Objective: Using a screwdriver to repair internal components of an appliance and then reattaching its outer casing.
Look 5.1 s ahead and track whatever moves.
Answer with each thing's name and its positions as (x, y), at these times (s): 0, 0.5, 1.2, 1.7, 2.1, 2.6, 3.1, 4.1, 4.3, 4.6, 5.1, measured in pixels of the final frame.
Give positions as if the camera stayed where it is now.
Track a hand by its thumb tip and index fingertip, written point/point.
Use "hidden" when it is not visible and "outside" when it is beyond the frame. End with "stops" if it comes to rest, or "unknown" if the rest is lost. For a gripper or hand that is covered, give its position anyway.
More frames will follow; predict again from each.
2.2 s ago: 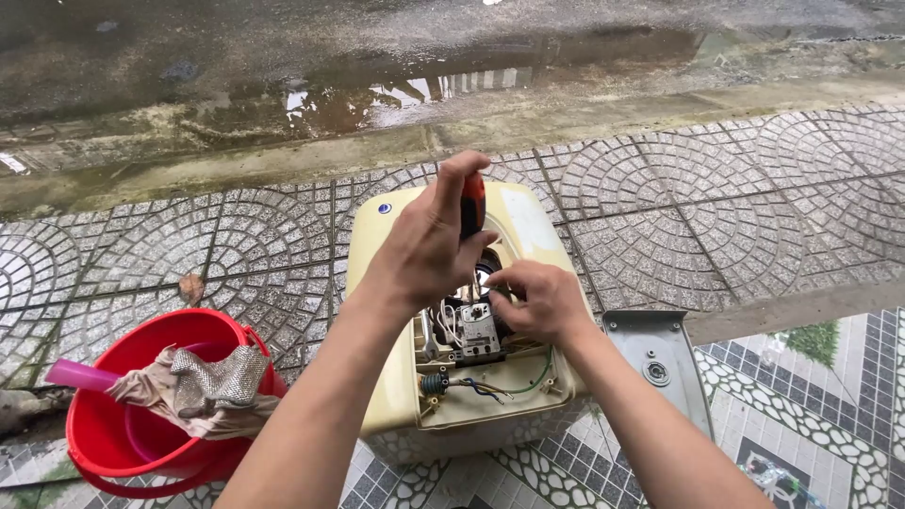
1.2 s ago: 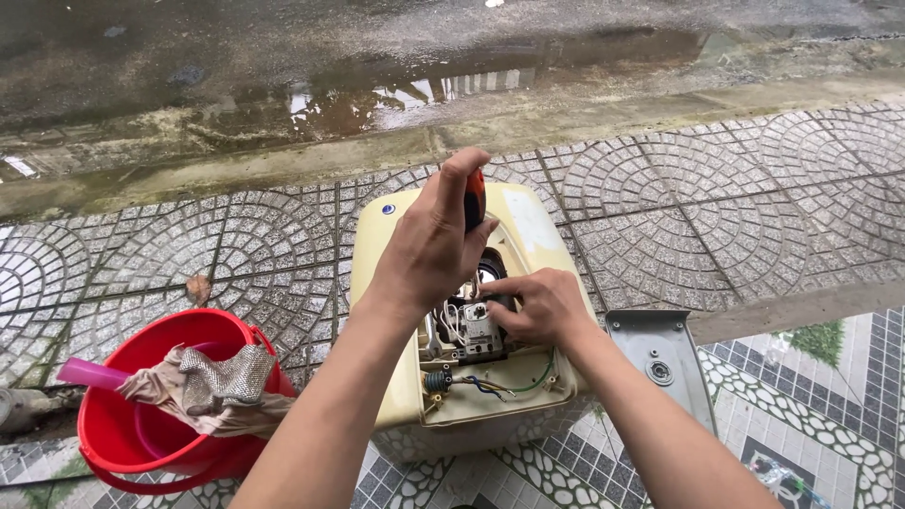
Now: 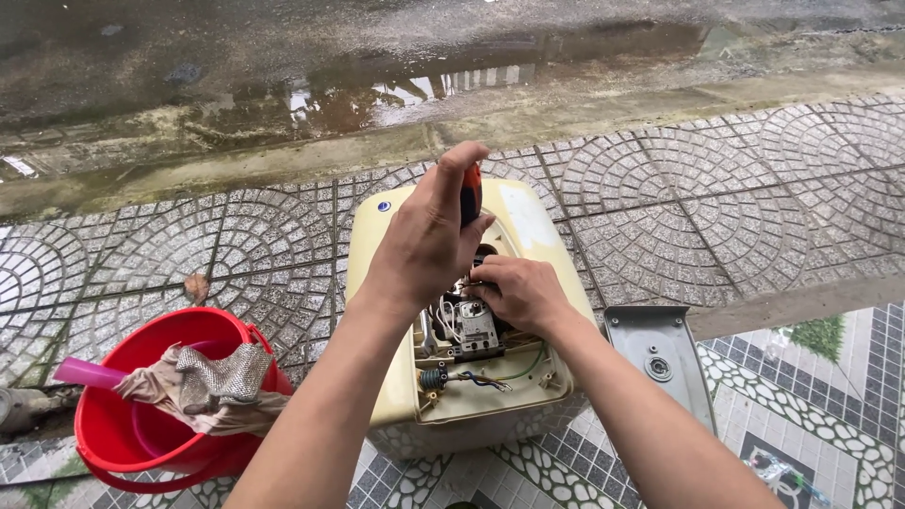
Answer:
left hand: (489, 217)/(486, 144) (481, 229)/(498, 152) (486, 224)/(482, 148) (491, 225)/(480, 147) (478, 221)/(475, 148) (493, 222)/(475, 141) (471, 208)/(467, 135) (512, 191)/(492, 138) (496, 184)/(494, 135) (509, 187)/(496, 141) (503, 184)/(485, 135)
right hand: (470, 288)/(466, 281) (472, 290)/(471, 286) (481, 281)/(480, 276) (488, 283)/(489, 278) (498, 271)/(487, 257) (490, 283)/(491, 281) (486, 286)/(491, 289) (483, 287)/(486, 294) stops

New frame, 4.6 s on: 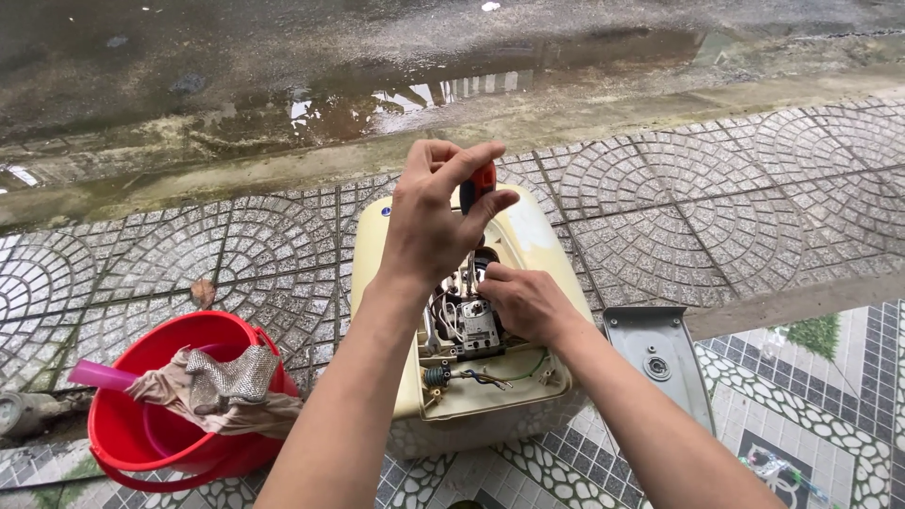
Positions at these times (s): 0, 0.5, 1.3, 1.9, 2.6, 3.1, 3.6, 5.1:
left hand: (507, 193)/(495, 150) (501, 190)/(484, 144) (485, 184)/(479, 146) (476, 185)/(469, 143) (488, 183)/(485, 136) (493, 179)/(486, 136) (483, 179)/(479, 138) (503, 194)/(476, 154)
right hand: (487, 291)/(488, 299) (482, 293)/(485, 297) (487, 290)/(483, 295) (483, 293)/(479, 296) (483, 283)/(473, 285) stops

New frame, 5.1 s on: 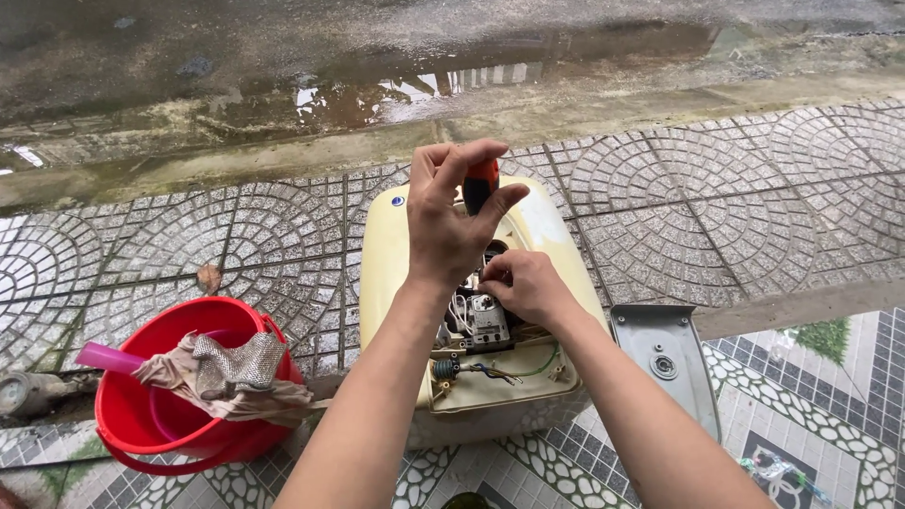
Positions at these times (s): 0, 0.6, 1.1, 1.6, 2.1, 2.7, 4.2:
orange and blue screwdriver: (478, 202) (478, 197) (479, 213) (445, 227) (450, 229) (427, 226) (376, 191)
grey plastic cover panel: (665, 368) (665, 368) (665, 368) (678, 367) (661, 374) (653, 383) (660, 380)
left hand: (524, 186)/(498, 144) (507, 187)/(489, 145) (491, 191)/(479, 149) (436, 209)/(414, 168) (444, 208)/(416, 166) (410, 195)/(381, 168) (372, 180)/(388, 194)
right hand: (484, 286)/(480, 280) (653, 242)/(658, 237) (686, 426)/(686, 408) (632, 383)/(615, 357) (611, 385)/(605, 383) (617, 431)/(621, 416) (489, 266)/(488, 259)

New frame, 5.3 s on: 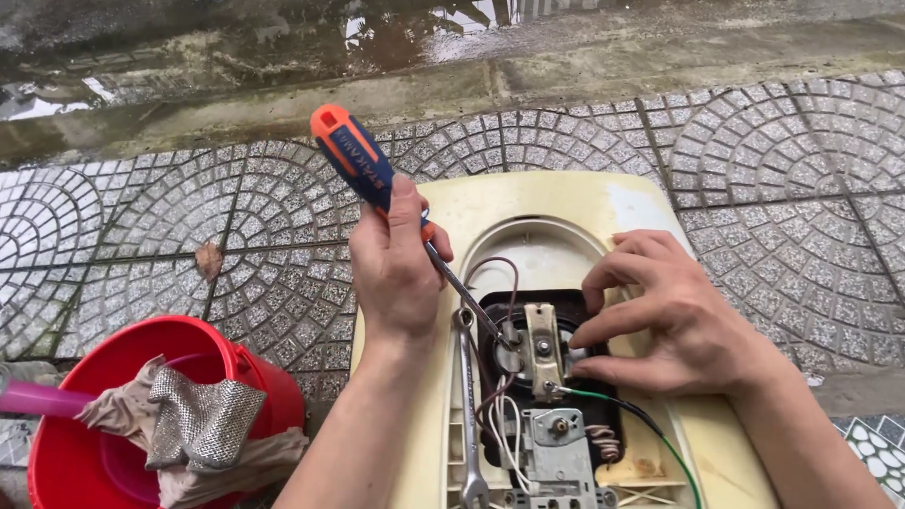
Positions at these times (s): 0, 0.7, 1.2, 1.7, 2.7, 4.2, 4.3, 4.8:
orange and blue screwdriver: (399, 208) (398, 210) (363, 225) (358, 290) outside outside outside outside
left hand: (399, 183)/(424, 207) (396, 181)/(428, 208) (355, 193)/(389, 215) (345, 259)/(381, 278) outside outside outside unknown
right hand: (577, 377)/(575, 348) (577, 366)/(575, 341) outside outside outside outside/(526, 498) outside/(523, 502) outside/(516, 490)

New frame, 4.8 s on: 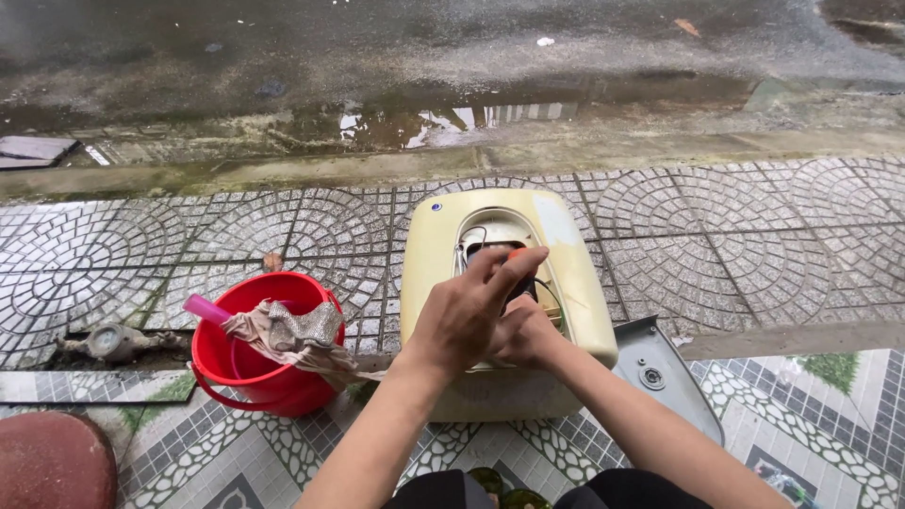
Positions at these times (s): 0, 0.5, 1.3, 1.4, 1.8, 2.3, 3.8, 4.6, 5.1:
orange and blue screwdriver: (516, 276) (519, 289) (502, 279) (507, 284) (514, 271) (540, 269) (544, 276) (549, 246) (519, 229)
left hand: (520, 313)/(542, 245) (547, 286)/(557, 266) (532, 296)/(530, 247) (532, 313)/(533, 255) (528, 289)/(533, 240) (547, 287)/(561, 248) (551, 293)/(563, 256) (558, 259)/(560, 227) (532, 247)/(523, 212)
right hand: (476, 354)/(498, 340) (473, 353)/(494, 336) (476, 346)/(507, 330) (481, 346)/(509, 332) (482, 349)/(515, 342) (483, 346)/(505, 326) (479, 353)/(504, 339) (486, 337)/(487, 329) (475, 345)/(477, 320)

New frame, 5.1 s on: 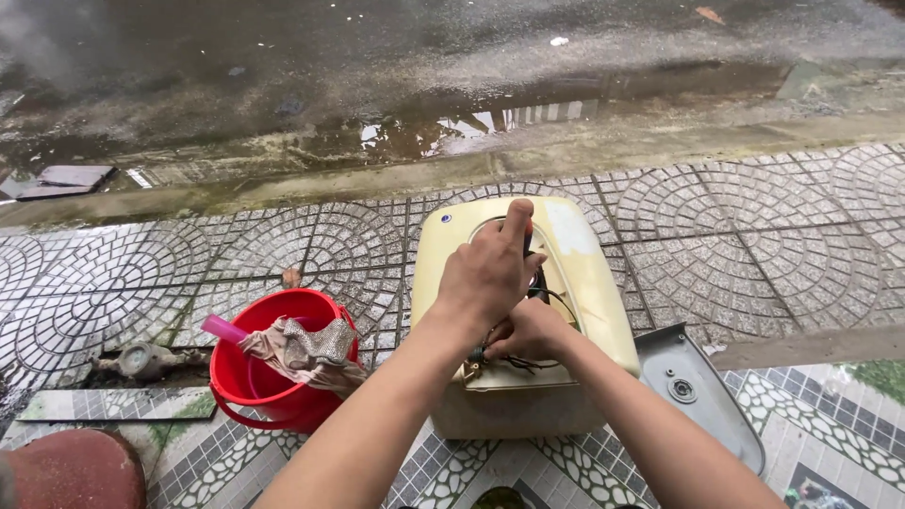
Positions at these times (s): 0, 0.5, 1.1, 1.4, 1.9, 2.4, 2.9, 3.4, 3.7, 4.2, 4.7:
orange and blue screwdriver: (525, 240) (516, 251) (523, 254) (524, 257) (516, 253) (512, 239) (546, 248) (556, 251) (545, 247) (542, 251) (546, 254)
left hand: (539, 259)/(528, 223) (553, 249)/(540, 237) (535, 271)/(546, 226) (537, 272)/(548, 227) (529, 263)/(535, 220) (527, 250)/(521, 214) (574, 255)/(575, 233) (585, 255)/(587, 236) (563, 241)/(577, 226) (567, 244)/(575, 228) (575, 248)/(577, 233)

